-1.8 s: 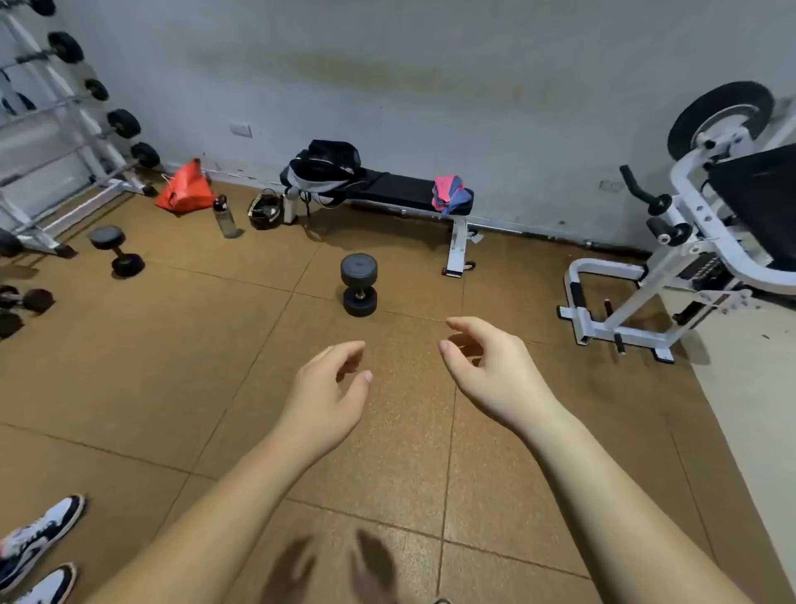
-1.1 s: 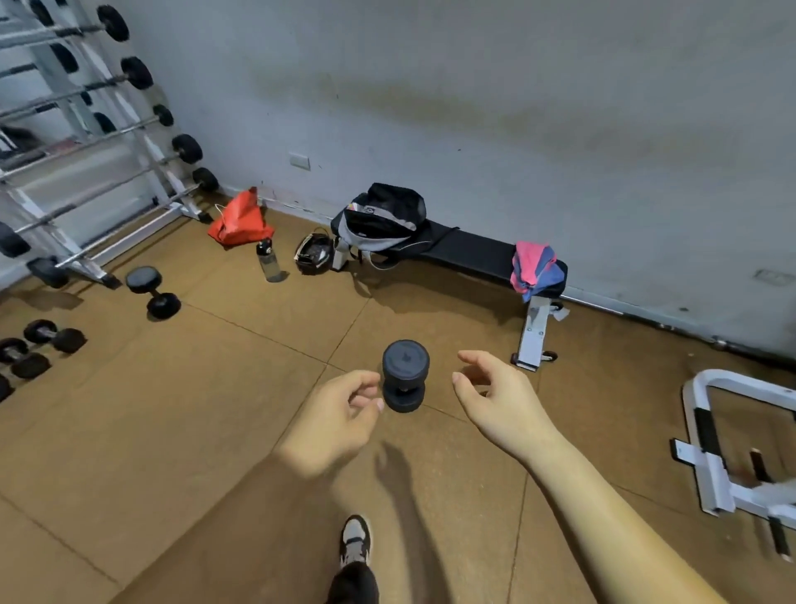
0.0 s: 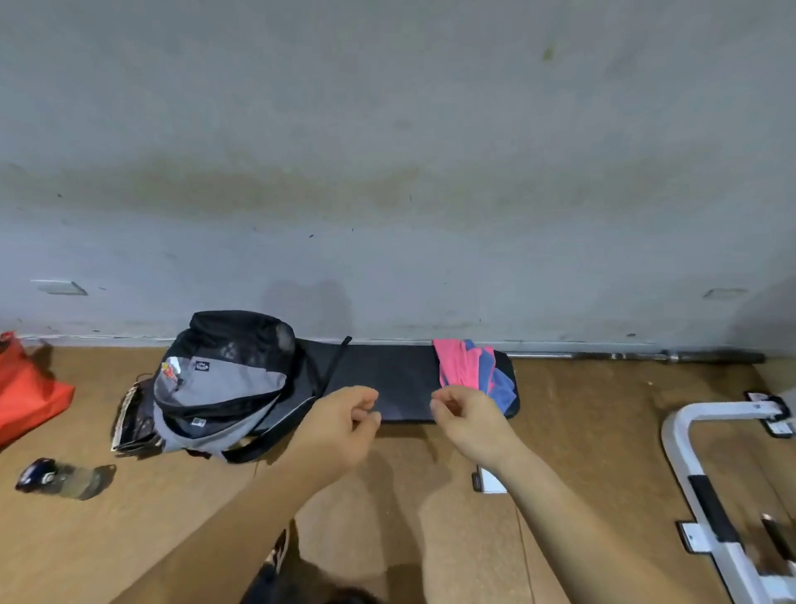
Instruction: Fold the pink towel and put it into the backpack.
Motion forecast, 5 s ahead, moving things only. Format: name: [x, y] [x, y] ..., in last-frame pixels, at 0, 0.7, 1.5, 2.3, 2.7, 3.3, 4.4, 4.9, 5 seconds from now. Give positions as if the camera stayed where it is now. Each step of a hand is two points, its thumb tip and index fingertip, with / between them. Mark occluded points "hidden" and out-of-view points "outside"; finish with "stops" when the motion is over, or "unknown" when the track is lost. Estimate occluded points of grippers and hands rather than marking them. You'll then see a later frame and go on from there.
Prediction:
pink towel: [458, 365] [454, 371] [444, 390] [398, 403] [403, 407] [380, 388] [379, 396] [376, 397] [378, 405]
left hand: [375, 416]/[375, 392] [402, 351]/[408, 347] [390, 364]/[395, 346] [365, 389]/[366, 389] [367, 396]/[366, 393] [336, 360]/[327, 367] [337, 357]/[339, 350] [355, 378]/[357, 377] [364, 386]/[367, 384]
right hand: [436, 405]/[429, 408] [452, 351]/[452, 354] [407, 353]/[405, 356] [386, 363]/[383, 361] [390, 358]/[388, 354] [396, 367]/[393, 364] [388, 379]/[382, 376] [375, 376]/[371, 377] [369, 377]/[365, 379]

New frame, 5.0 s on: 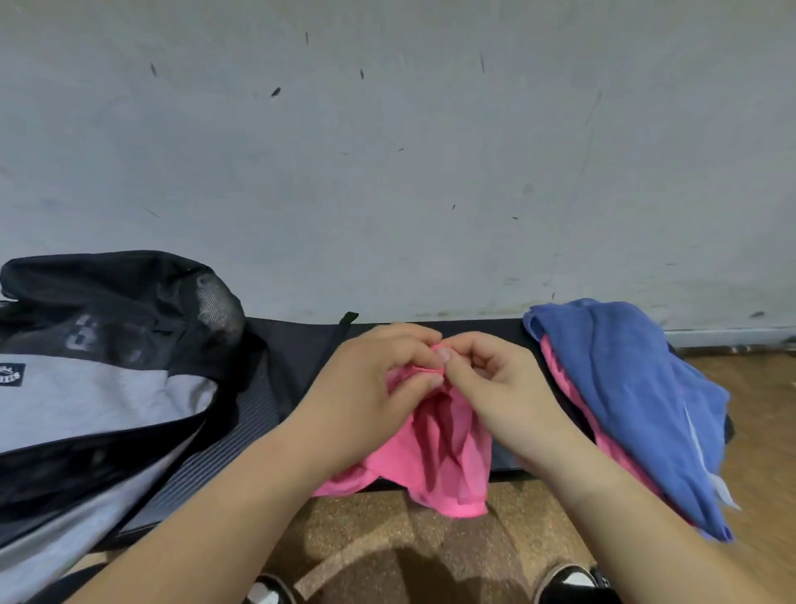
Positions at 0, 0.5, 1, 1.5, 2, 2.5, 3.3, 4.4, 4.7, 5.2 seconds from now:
pink towel: [429, 442] [395, 398] [420, 436] [417, 439] [415, 449] [403, 450] [390, 451] [474, 443] [452, 464] [445, 424]
left hand: [434, 374]/[441, 369] [348, 295]/[354, 296] [421, 347]/[417, 356] [413, 347]/[419, 345] [413, 358]/[434, 359] [399, 352]/[413, 353] [331, 309]/[349, 321] [341, 341]/[361, 356] [329, 336]/[340, 340] [320, 336]/[337, 338]
right hand: [442, 352]/[430, 356] [478, 369]/[464, 370] [446, 350]/[435, 339] [439, 351]/[433, 343] [427, 364]/[420, 350] [441, 376]/[419, 342] [482, 477]/[535, 437] [611, 381]/[606, 350] [596, 365]/[611, 342] [571, 340]/[568, 321]

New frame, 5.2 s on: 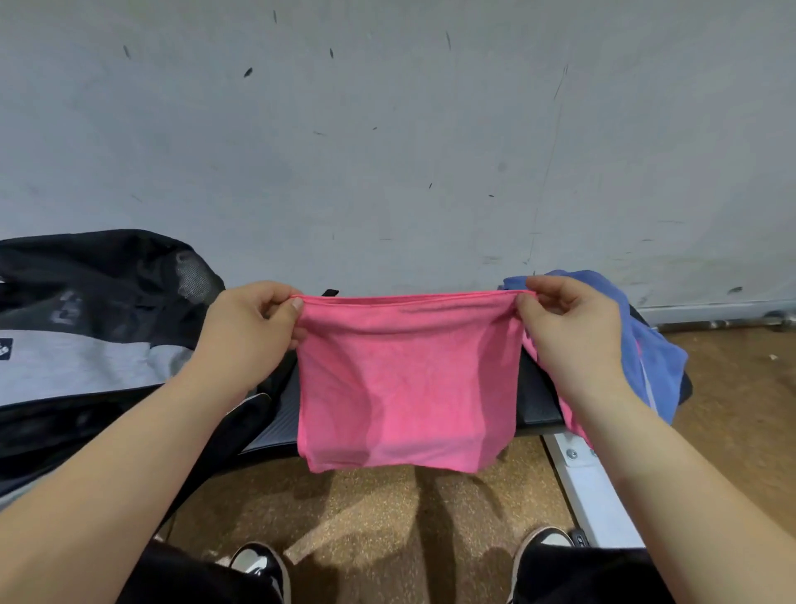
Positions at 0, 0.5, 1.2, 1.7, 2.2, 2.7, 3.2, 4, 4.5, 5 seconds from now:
left hand: [289, 301]/[306, 303] [313, 297]/[322, 300] [327, 422]/[307, 424] [296, 437]/[283, 421] [337, 412]/[320, 400] [338, 419]/[319, 401] [335, 344]/[330, 337] [331, 339]/[355, 315] [350, 318]/[342, 309] [308, 292]/[302, 315]
right hand: [526, 299]/[523, 281] [483, 283]/[477, 263] [407, 419]/[406, 392] [419, 422]/[411, 385] [479, 419]/[503, 428] [498, 424]/[522, 412] [452, 331]/[455, 333] [476, 338]/[483, 323] [472, 315]/[487, 316] [516, 293]/[521, 284]

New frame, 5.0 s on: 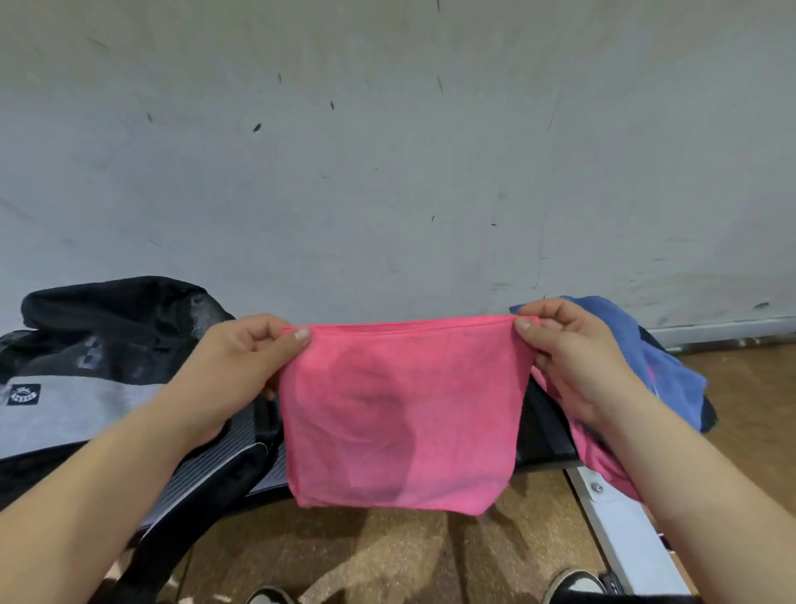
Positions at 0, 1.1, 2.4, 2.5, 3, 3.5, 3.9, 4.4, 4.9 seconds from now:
pink towel: [403, 415] [395, 410] [376, 432] [372, 424] [393, 396] [425, 468] [403, 408] [411, 401] [410, 419]
left hand: [308, 334]/[303, 356] [343, 310]/[335, 348] [366, 340]/[380, 340] [366, 342]/[374, 341] [335, 317]/[353, 317] [368, 338]/[379, 347] [355, 324]/[366, 324] [362, 342]/[375, 341] [346, 446]/[385, 447]
right hand: [514, 325]/[518, 317] [442, 321]/[446, 317] [422, 323]/[423, 309] [413, 346]/[421, 312] [451, 326]/[430, 326] [457, 324]/[453, 340] [431, 318]/[433, 320] [441, 359]/[440, 353] [440, 461]/[458, 465]

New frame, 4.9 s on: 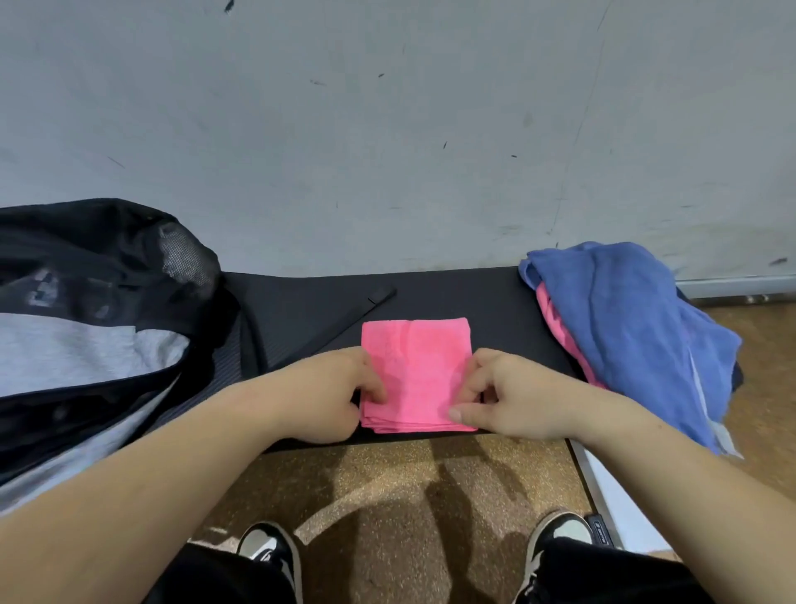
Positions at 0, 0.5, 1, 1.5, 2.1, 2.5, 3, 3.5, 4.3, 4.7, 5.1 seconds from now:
pink towel: [417, 374] [421, 379] [419, 366] [423, 384] [429, 318] [380, 299] [193, 378] outside [13, 391] [89, 328] [118, 361]
black and gray backpack: [93, 336] [93, 336] [93, 336] [93, 336] [93, 336] [93, 336] [93, 336] [55, 343] [46, 351] outside [2, 363]
left hand: [344, 401]/[387, 402] [379, 347]/[380, 309] [368, 362]/[376, 341] [391, 394]/[385, 353] [421, 286]/[427, 294] [365, 314]/[377, 301] [162, 379]/[171, 388] outside outside [49, 348]/[60, 325] [87, 371]/[87, 355]
right hand: [449, 420]/[469, 424] [446, 350]/[446, 318] [460, 360]/[455, 340] [446, 385]/[464, 372] [417, 315]/[430, 310] [384, 283]/[378, 299] [279, 340]/[272, 329] [27, 452]/[52, 404] [92, 314]/[111, 268] outside/[68, 265] [82, 305]/[118, 270]

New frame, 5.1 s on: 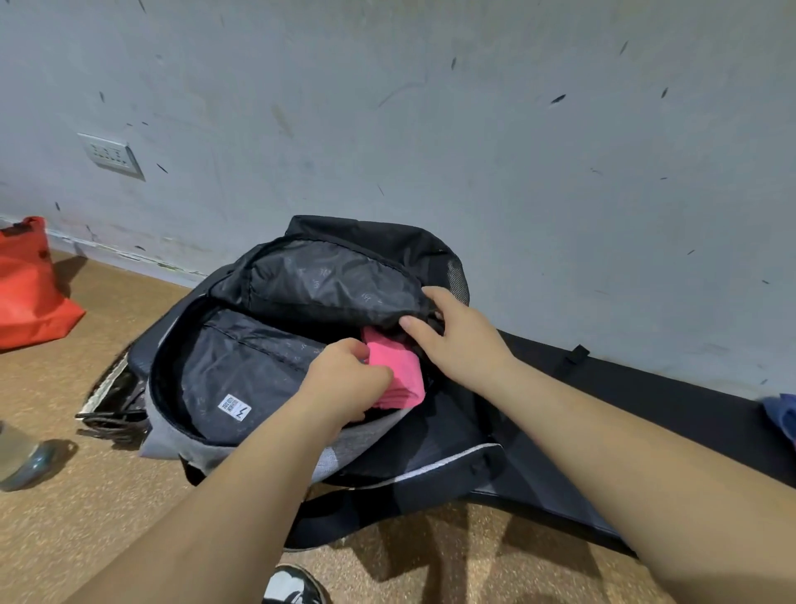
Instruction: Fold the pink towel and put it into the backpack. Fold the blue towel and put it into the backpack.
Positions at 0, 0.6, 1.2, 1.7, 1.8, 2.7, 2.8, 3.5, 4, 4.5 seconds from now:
black and gray backpack: [298, 336] [297, 335] [398, 351] stops
blue towel: [784, 413] [784, 413] [784, 413] outside outside [763, 487] [700, 478] [673, 471] [685, 496] [711, 516]
left hand: [385, 375]/[382, 359] [383, 375]/[382, 368] [672, 428]/[671, 429] [790, 462]/outside outside [770, 425]/outside [733, 410]/[748, 414] [662, 472]/[608, 445] [653, 412]/[658, 414] [720, 441]/[699, 411]
right hand: [403, 319]/[418, 293] [408, 346]/[404, 324] [689, 419]/[684, 444] outside outside outside outside outside outside/[794, 394] [750, 410]/[742, 425]

